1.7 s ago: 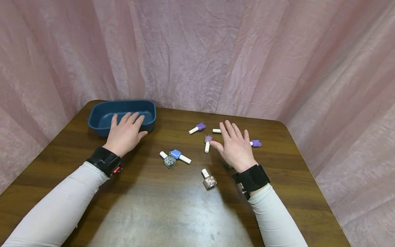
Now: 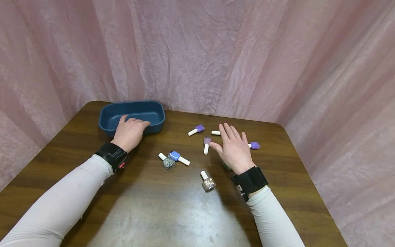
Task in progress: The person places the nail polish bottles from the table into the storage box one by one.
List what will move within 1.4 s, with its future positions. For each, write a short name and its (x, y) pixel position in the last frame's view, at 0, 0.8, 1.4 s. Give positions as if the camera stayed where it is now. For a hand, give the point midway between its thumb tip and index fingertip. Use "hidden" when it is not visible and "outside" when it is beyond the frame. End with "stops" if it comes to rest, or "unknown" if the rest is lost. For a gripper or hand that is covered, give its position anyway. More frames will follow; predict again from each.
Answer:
teal plastic storage box: (132, 117) (140, 118) (148, 118)
left hand: (144, 125) (152, 126) (160, 126)

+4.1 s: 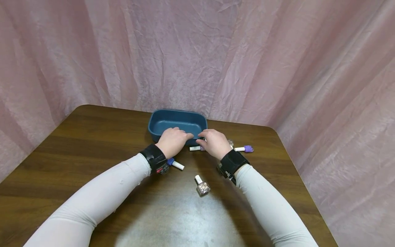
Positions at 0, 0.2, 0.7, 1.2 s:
left hand: (189, 138) (190, 139) (185, 139) (174, 136)

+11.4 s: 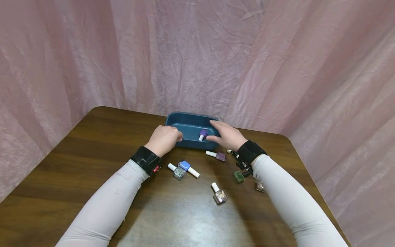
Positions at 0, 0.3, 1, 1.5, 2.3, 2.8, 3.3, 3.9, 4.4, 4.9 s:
right hand: (207, 130) (210, 134) (218, 146) (220, 152) (218, 156) stops

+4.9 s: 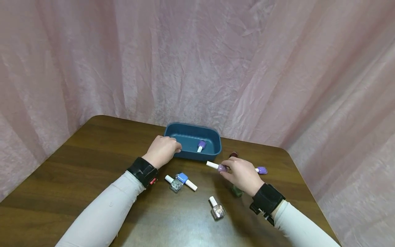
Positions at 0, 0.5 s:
right hand: (218, 170) (220, 162)

